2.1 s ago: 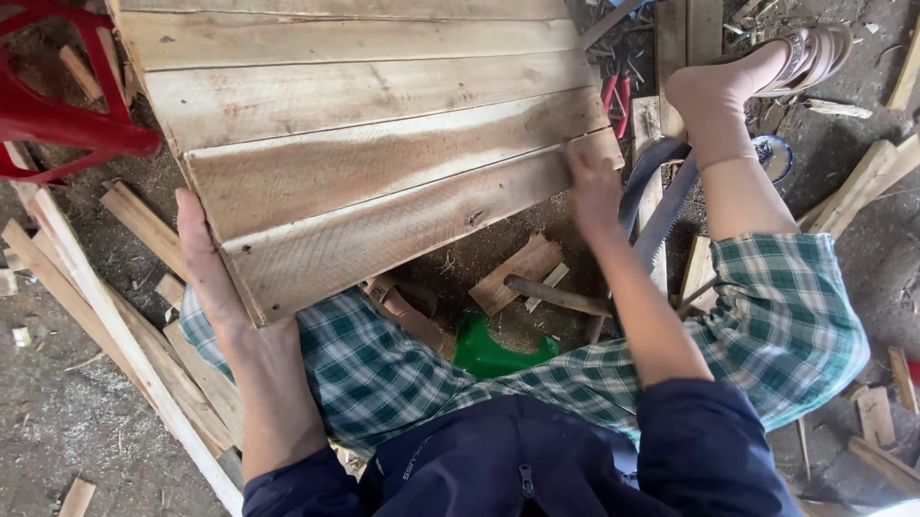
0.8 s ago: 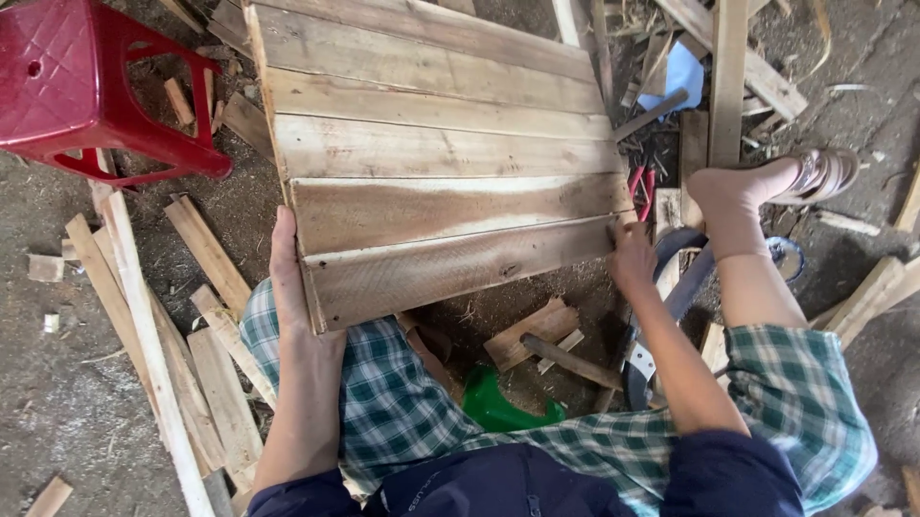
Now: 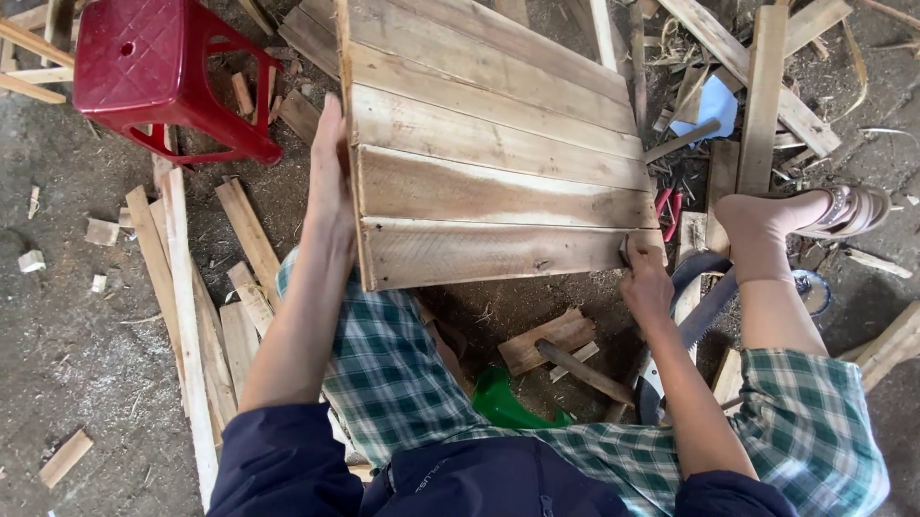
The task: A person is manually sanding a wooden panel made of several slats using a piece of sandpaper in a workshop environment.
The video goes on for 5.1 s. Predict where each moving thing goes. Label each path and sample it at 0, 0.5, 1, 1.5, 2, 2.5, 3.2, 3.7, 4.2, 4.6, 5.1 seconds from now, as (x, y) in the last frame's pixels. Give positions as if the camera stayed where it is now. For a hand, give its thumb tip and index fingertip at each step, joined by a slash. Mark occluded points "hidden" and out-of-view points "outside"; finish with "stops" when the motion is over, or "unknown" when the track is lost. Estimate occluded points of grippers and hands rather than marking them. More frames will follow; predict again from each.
wooden slatted panel: (493, 139) (502, 147) (484, 152) (481, 140) (482, 137) (480, 145) (475, 150) (481, 157) (482, 153) stops
small piece of sandpaper: (627, 250) (639, 245) (617, 186) (572, 149) (556, 127) (435, 139) (485, 88) (455, 84) (526, 116) (554, 115) (547, 90)
left hand: (333, 109)/(365, 107) (382, 153)/(373, 121) (380, 196)/(363, 160) (388, 182)/(368, 148) (390, 174)/(368, 143) (392, 180)/(367, 153) (390, 189)/(360, 163) (391, 197)/(368, 167) (386, 196)/(362, 166) (386, 199)/(358, 168) (374, 196)/(359, 169)
right hand: (634, 274)/(629, 241) (640, 260)/(636, 234) (616, 202)/(612, 173) (572, 163)/(559, 149) (559, 144)/(541, 125) (465, 140)/(437, 126) (495, 110)/(470, 84) (469, 110)/(443, 94) (534, 131)/(516, 111) (568, 126)/(547, 109) (570, 101)/(548, 86)

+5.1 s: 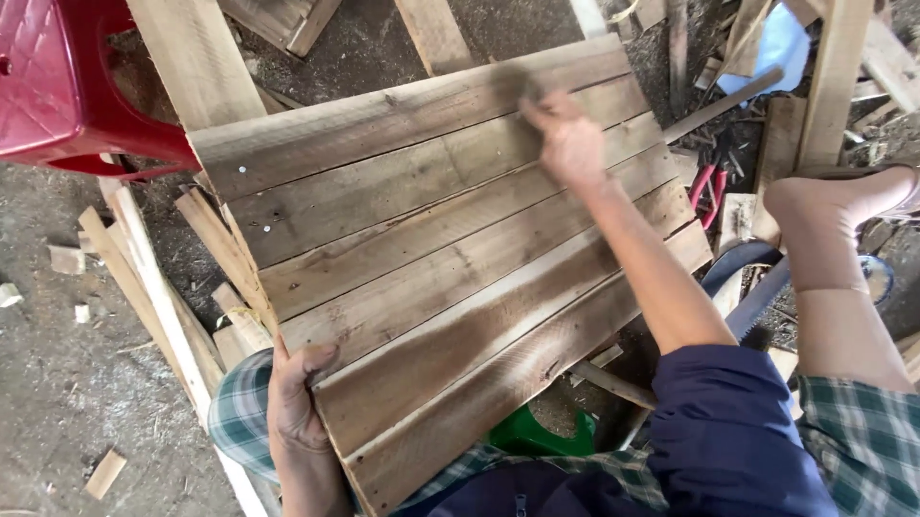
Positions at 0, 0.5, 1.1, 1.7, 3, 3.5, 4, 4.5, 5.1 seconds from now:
wooden slatted panel: (453, 240) (452, 240) (459, 241) (464, 247) (456, 257) (450, 286) (449, 287) (450, 255) (451, 250)
small piece of sandpaper: (532, 103) (553, 109) (582, 138) (580, 140) (582, 142) (476, 189) (414, 213) (558, 192) (610, 245)
left hand: (324, 360)/(303, 298) (328, 358)/(305, 301) (334, 353)/(303, 304) (334, 350)/(302, 303) (335, 352)/(302, 300) (336, 352)/(303, 296) (335, 351)/(299, 292) (330, 340)/(300, 291) (329, 334)/(301, 289)
right hand: (563, 117)/(533, 97) (575, 122)/(550, 93) (588, 149)/(569, 139) (599, 171)/(581, 136) (585, 178)/(583, 138) (474, 203)/(456, 186) (427, 229)/(396, 216) (562, 213)/(554, 185) (623, 230)/(625, 217)

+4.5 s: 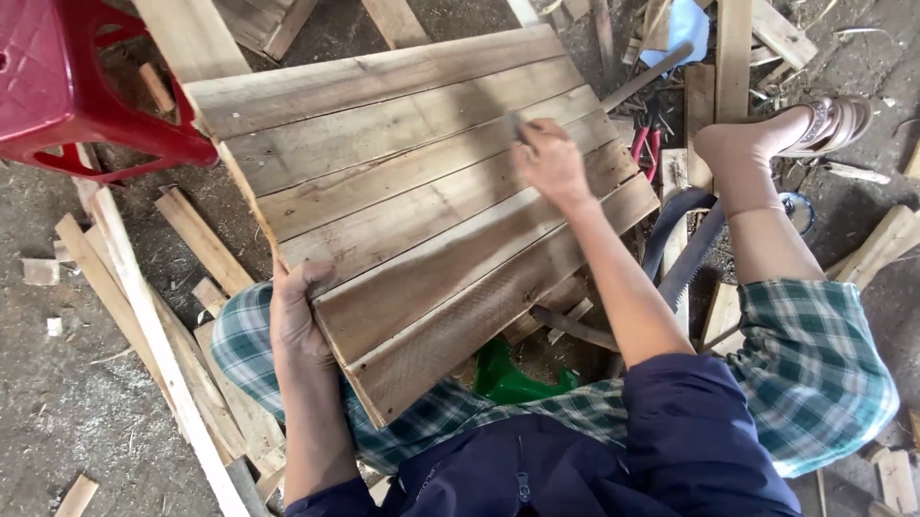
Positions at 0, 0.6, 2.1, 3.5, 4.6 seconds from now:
wooden slatted panel: (428, 191) (429, 188) (426, 172) stops
small piece of sandpaper: (519, 132) (570, 172) (571, 151) (601, 123) (609, 130)
right hand: (526, 150)/(515, 127) (579, 153)/(579, 145) (582, 148)/(569, 140) (606, 132)/(605, 130) (617, 141)/(613, 141)

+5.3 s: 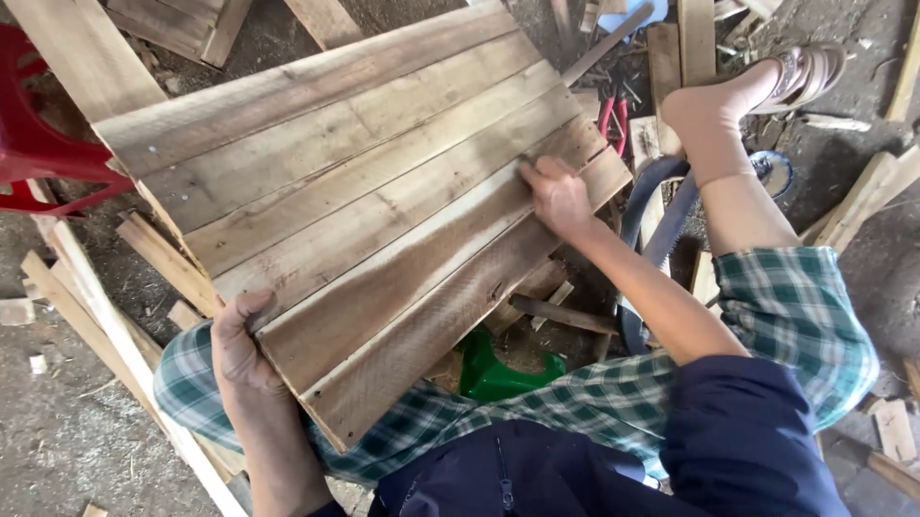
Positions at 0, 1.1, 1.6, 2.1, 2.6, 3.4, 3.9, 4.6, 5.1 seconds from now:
wooden slatted panel: (378, 187) (370, 199) (369, 191) (385, 197) (384, 198) (373, 216) (368, 222) (372, 199) (359, 198)
small piece of sandpaper: (526, 169) (527, 178) (528, 171) (582, 131) (549, 163) (488, 205) (499, 213) (599, 188) (622, 215)
right hand: (534, 175)/(527, 171) (540, 184)/(522, 176) (536, 176)/(521, 173) (587, 131)/(588, 139) (558, 178)/(543, 168) (495, 222)/(474, 213) (510, 234)/(483, 223) (603, 196)/(611, 184) (641, 209)/(607, 183)

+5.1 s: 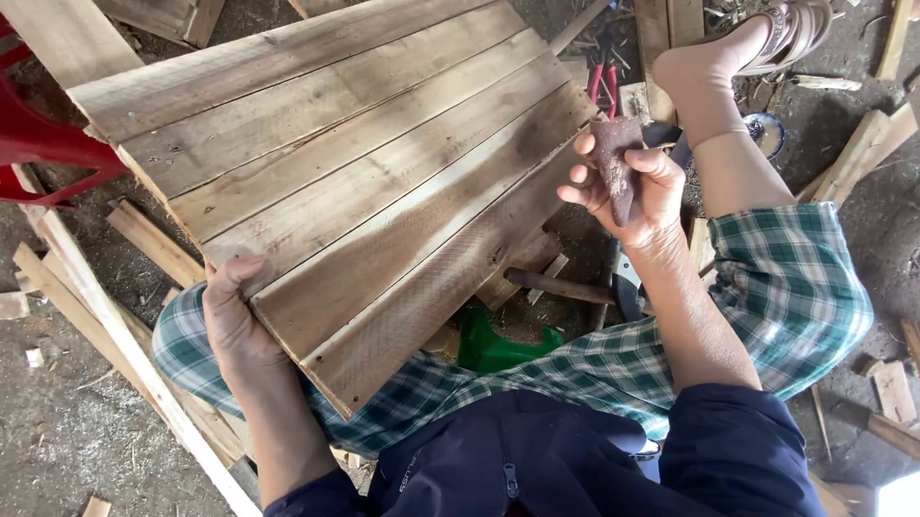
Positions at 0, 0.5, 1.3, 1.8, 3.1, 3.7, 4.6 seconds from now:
small piece of sandpaper: (617, 162) (618, 178) (551, 194) (556, 201) (532, 233) (554, 168) (512, 184)
left hand: (259, 272)/(223, 236) (263, 270)/(230, 236) (257, 277)/(229, 254) (252, 286)/(221, 255) (246, 284)/(216, 256) (264, 264)/(228, 232) (269, 268)/(233, 237)
right hand: (635, 154)/(601, 131) (615, 152)/(606, 136) (557, 195)/(553, 193) (567, 204)/(558, 193) (541, 226)/(542, 234) (557, 184)/(554, 177) (519, 197)/(511, 197)

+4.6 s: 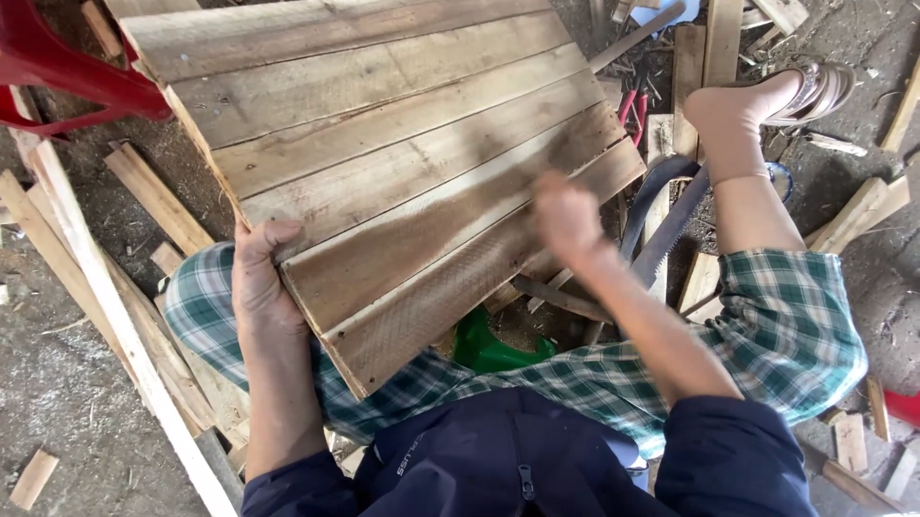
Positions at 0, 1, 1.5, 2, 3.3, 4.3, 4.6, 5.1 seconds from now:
wooden slatted panel: (395, 152) (394, 156) (390, 155) (390, 150) (392, 142) (409, 143) (411, 142) (416, 150)
small piece of sandpaper: (543, 188) (447, 280) (475, 252) (530, 216) (554, 155) (596, 123) (607, 122) (568, 144)
right hand: (549, 203)/(540, 201) (474, 288)/(460, 282) (506, 256)/(488, 242) (576, 211)/(538, 188) (567, 151)/(554, 144) (603, 125)/(595, 121) (609, 139)/(604, 129) (577, 162)/(568, 155)

